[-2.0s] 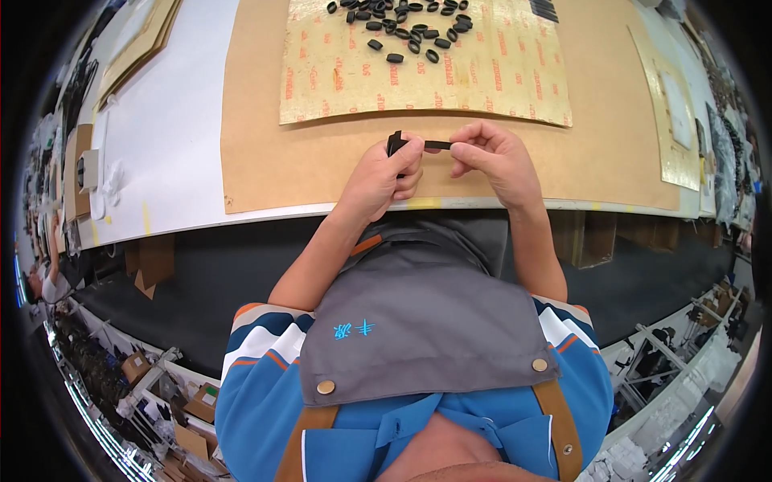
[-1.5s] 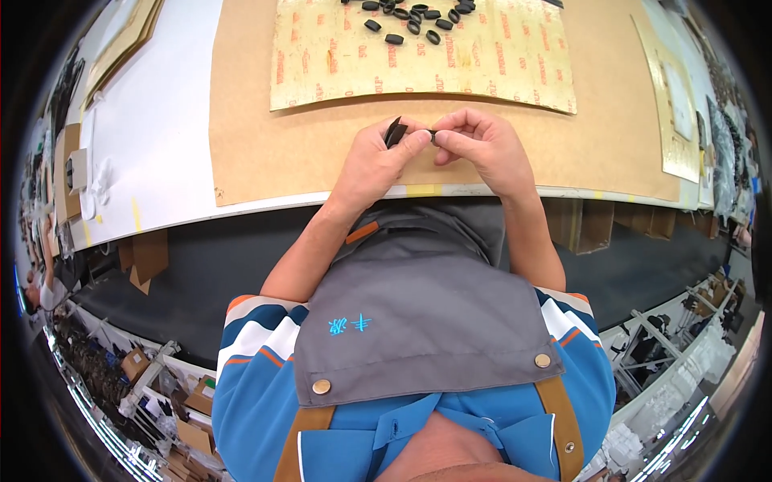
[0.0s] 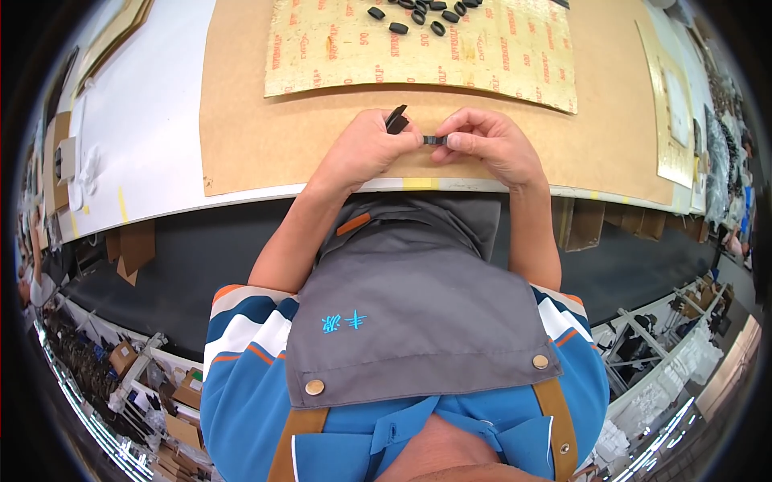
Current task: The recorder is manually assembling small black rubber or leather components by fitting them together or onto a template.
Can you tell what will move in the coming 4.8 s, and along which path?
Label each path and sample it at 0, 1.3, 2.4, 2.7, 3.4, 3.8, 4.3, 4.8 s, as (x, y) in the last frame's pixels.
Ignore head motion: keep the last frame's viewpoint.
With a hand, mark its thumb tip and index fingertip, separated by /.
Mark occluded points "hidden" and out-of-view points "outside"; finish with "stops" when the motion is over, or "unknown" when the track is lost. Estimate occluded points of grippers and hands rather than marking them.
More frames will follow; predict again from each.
bundle of black strips: (397, 120) (399, 121) (395, 119) (398, 128) (365, 113) (391, 114) (377, 106) (383, 111)
black loop strip: (434, 141) (429, 140) (427, 136) (418, 110) (396, 53) (383, 23) stops
black loop strip: hidden hidden hidden hidden hidden hidden (419, 92) (419, 119)
left hand: (420, 138)/(414, 150) (418, 140)/(408, 153) (421, 133)/(408, 135) (421, 146)/(414, 150) (378, 93)/(401, 96) (407, 97)/(433, 88) (390, 91)/(405, 91) (414, 110)/(407, 119)
right hand: (452, 136)/(441, 133) (434, 140)/(440, 138) (432, 138)/(434, 158) (428, 149)/(428, 167) (426, 65)/(437, 57) (404, 114)/(404, 115) (436, 95)/(439, 99) (427, 121)/(421, 118)

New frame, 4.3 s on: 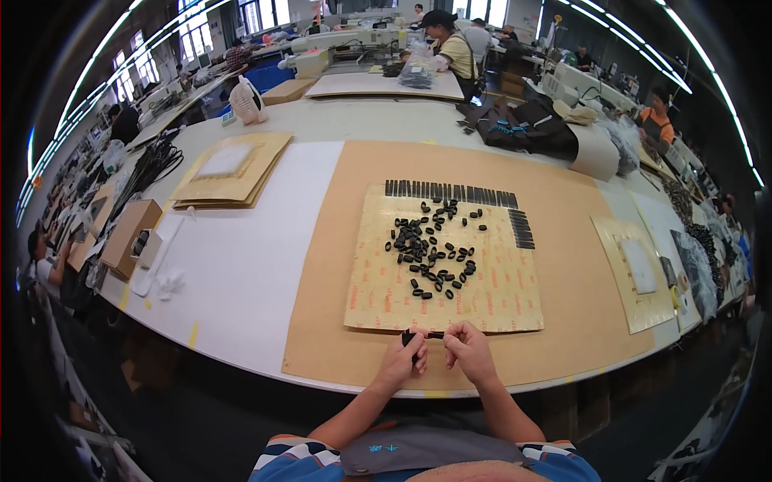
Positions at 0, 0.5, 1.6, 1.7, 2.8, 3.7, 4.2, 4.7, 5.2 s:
black loop strip: (435, 335) (435, 352) (436, 356) (436, 357) (437, 359) (436, 359) (440, 360) hidden hidden
left hand: (418, 334)/(427, 334) (432, 347)/(428, 352) (431, 356)/(425, 364) (431, 356)/(426, 364) (431, 359)/(425, 366) (431, 360)/(425, 366) (432, 360)/(428, 367) (434, 364)/(427, 367) (421, 342)/(428, 349)
right hand: (446, 337)/(448, 339) (440, 353)/(437, 351) (442, 355)/(439, 355) (443, 356)/(439, 356) (444, 357)/(443, 356) (441, 357)/(445, 356) (448, 353)/(447, 359) (440, 363)/(443, 375) (441, 327)/(451, 337)

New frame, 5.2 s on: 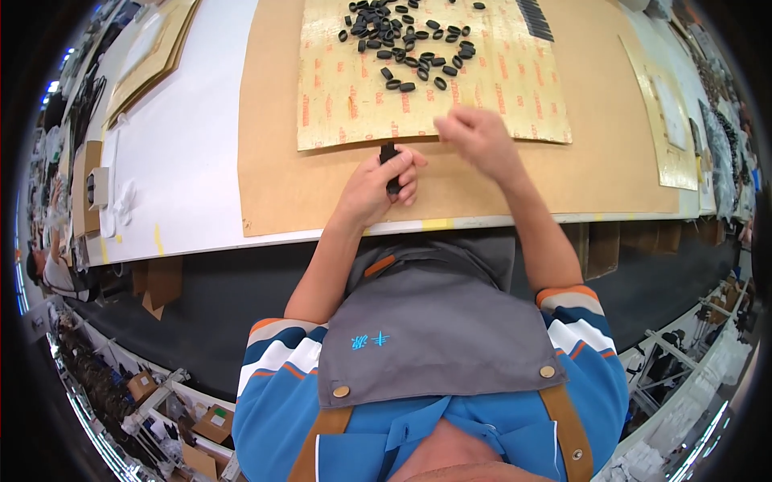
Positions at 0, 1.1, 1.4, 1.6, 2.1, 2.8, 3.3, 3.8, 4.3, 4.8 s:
bundle of black strips: (390, 165) (397, 162) (397, 164) (398, 165) (404, 164) (407, 165) stops
black loop strip: hidden (429, 162) (432, 169) (431, 174) (439, 178) (436, 180) (434, 181) (434, 181) (439, 183) hidden
left hand: (409, 155)/(421, 164) (421, 156)/(423, 163) (425, 163)/(422, 171) (424, 170)/(421, 179) (427, 179)/(422, 186) (428, 180)/(423, 188) (429, 181)/(423, 188) (429, 183)/(423, 189) stops
right hand: (435, 132)/(451, 146) (435, 156)/(433, 156) (438, 165)/(434, 165) (440, 170)/(438, 170) (448, 179)/(441, 172) (446, 178)/(443, 178) (441, 177)/(444, 176) (439, 178)/(444, 178) (449, 173)/(450, 186) (435, 187)/(442, 206)

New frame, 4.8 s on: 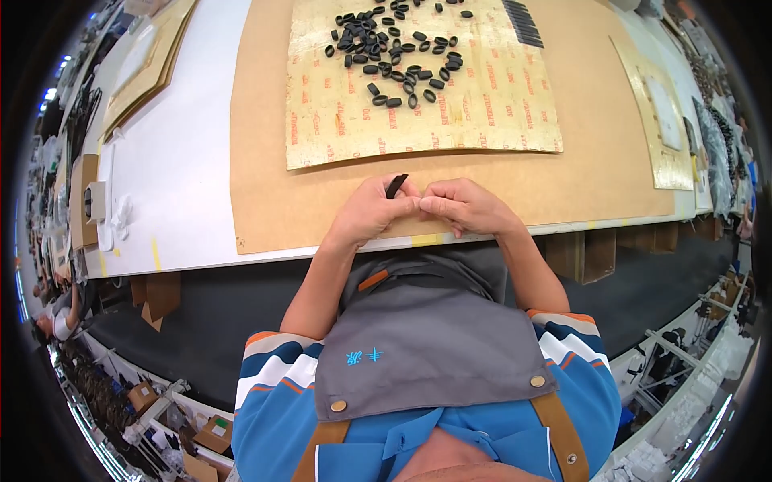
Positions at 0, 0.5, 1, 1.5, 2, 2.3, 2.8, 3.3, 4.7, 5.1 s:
bundle of black strips: (396, 186) (376, 184) (389, 181) (392, 182) (381, 170) (388, 176) (388, 181) (389, 183) (395, 182) (396, 183)
black loop strip: hidden hidden hidden hidden (419, 151) (419, 174) (422, 185) (420, 196) stops
left hand: (418, 203)/(413, 205) (390, 170)/(404, 181) (399, 166)/(424, 152) (406, 167)/(428, 156) (398, 163)/(413, 161) (411, 173)/(418, 177) (417, 182)/(413, 191) (415, 195)/(410, 201) stops
right hand: (424, 202)/(432, 220) (425, 125)/(433, 135) (405, 188)/(406, 191) (407, 185)/(409, 191) (432, 158)/(426, 159) (428, 169)/(425, 170) (428, 182)/(425, 182) (429, 194)/(425, 192) (429, 192)/(433, 192) (430, 193)/(434, 192)

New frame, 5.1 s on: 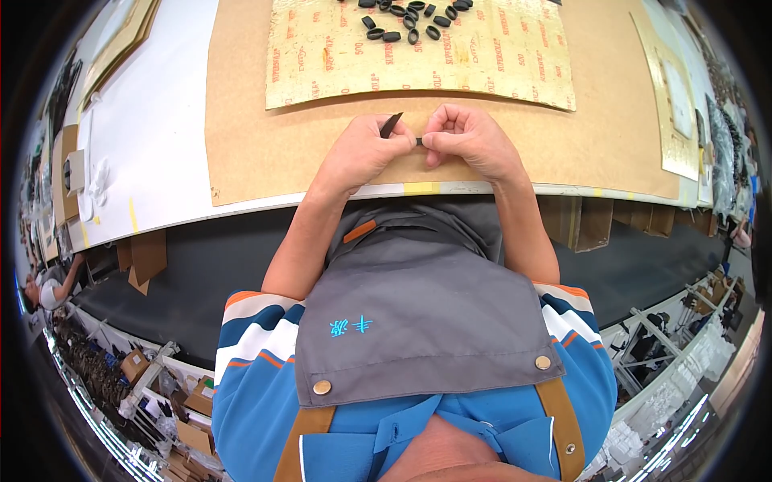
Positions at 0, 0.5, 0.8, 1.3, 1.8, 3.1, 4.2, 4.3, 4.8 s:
bundle of black strips: (390, 125) (391, 124) (390, 126) (377, 123) (364, 119) (352, 118) (368, 127) (368, 127) (372, 121)
black loop strip: (419, 141) (417, 140) (419, 144) hidden hidden (483, 29) stops
black loop strip: hidden hidden hidden hidden hidden (405, 106) (412, 135) (412, 135) (422, 133)
left hand: (411, 144)/(404, 150) (414, 142)/(407, 150) (414, 144)/(408, 150) (412, 142)/(411, 133) (390, 112)/(408, 124) (373, 101)/(401, 119) (403, 135)/(398, 141) stops
right hand: (428, 139)/(432, 137) (424, 135)/(426, 136) (426, 144)/(429, 160) (429, 134)/(423, 154) (426, 94)/(431, 113) (425, 108)/(422, 106) (421, 130)/(420, 133) (420, 130)/(420, 133) (436, 135)/(424, 125)

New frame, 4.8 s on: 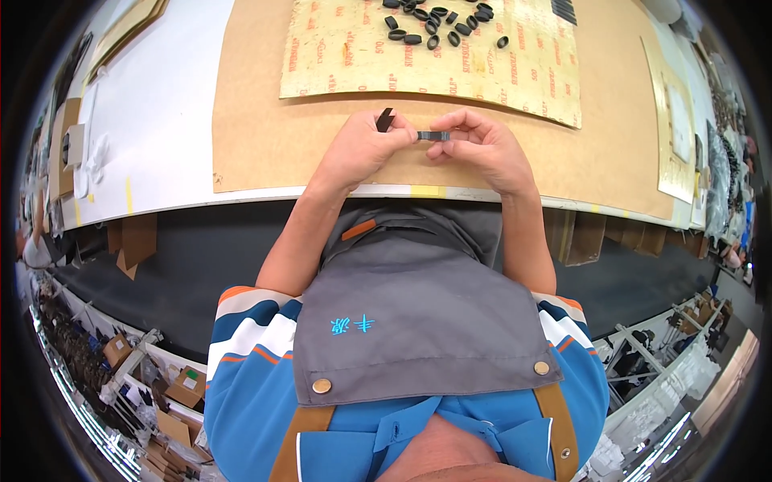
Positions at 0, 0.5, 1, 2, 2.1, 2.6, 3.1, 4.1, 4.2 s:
bundle of black strips: (385, 120) (392, 124) (394, 123) (395, 129) (393, 129) (387, 125) (411, 118) (391, 114) (389, 113)
black loop strip: (433, 136) (426, 143) (425, 143) (423, 148) (420, 146) hidden hidden hidden hidden
left hand: (413, 136)/(406, 145) (417, 139)/(410, 147) (416, 142)/(408, 152) (416, 147)/(408, 155) (416, 146)/(410, 153) (418, 138)/(406, 142) (436, 143)/(428, 140) (404, 101)/(427, 87) (400, 100)/(424, 90)
right hand: (447, 140)/(436, 129) (438, 141)/(436, 140) (432, 142)/(437, 139) (428, 144)/(433, 141) (424, 144)/(429, 141) (426, 140)/(437, 164) (441, 134)/(445, 153) (417, 106)/(416, 113) (423, 104)/(422, 111)

